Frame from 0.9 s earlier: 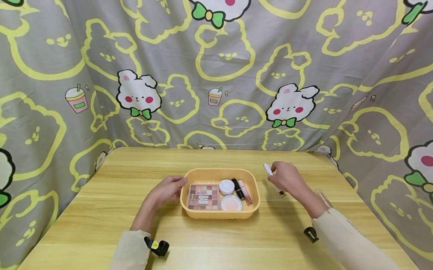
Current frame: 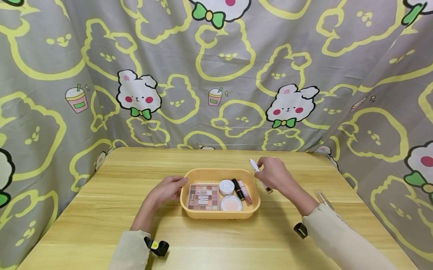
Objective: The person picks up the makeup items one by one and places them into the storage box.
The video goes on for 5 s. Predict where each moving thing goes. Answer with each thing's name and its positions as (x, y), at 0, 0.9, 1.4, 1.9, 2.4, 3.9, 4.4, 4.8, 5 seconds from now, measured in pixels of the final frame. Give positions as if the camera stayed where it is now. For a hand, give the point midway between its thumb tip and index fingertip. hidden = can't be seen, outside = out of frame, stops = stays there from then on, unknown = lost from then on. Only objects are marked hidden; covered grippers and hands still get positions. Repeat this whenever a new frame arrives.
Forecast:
white makeup tube with dark tip: (260, 175) (245, 180) (237, 187) (230, 194) (228, 197) stops
right hand: (259, 172) (243, 178) (235, 186) (228, 192) (224, 195) stops

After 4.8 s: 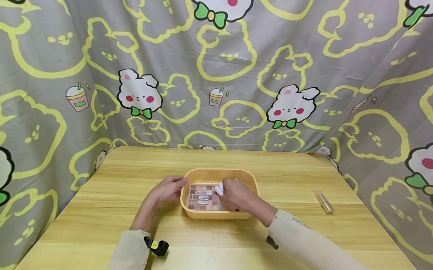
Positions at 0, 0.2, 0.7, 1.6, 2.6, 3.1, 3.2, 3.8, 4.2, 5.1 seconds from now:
right hand: (222, 196) (225, 196) (229, 187) (252, 173) (289, 176) (307, 180) (310, 182) (326, 195) (326, 201) (326, 202)

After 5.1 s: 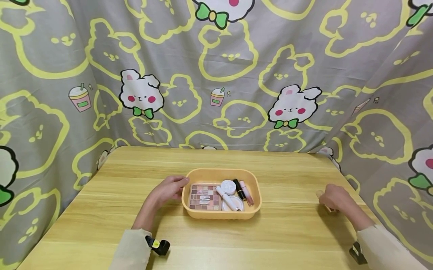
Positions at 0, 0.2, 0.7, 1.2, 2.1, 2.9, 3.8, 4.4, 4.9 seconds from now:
slim gold lipstick tube: (327, 202) (327, 202) (326, 202) (326, 201) (308, 193) (290, 186) (272, 179) (258, 177) (248, 181)
right hand: (327, 203) (327, 203) (327, 202) (327, 201) (310, 194) (293, 187) (271, 179) (258, 176) (247, 181)

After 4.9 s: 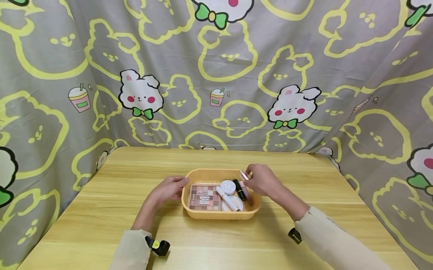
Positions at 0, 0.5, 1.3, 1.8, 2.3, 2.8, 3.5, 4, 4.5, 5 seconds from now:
slim gold lipstick tube: (248, 181) (236, 190) (223, 200) stops
right hand: (246, 181) (235, 190) (220, 199) (220, 199) (220, 199) (219, 199) (219, 198) (220, 198) (231, 181) (251, 172)

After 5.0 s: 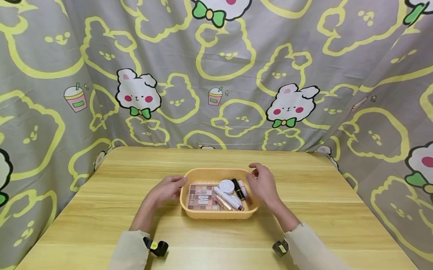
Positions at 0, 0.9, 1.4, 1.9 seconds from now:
right hand: (249, 171) (252, 179) stops

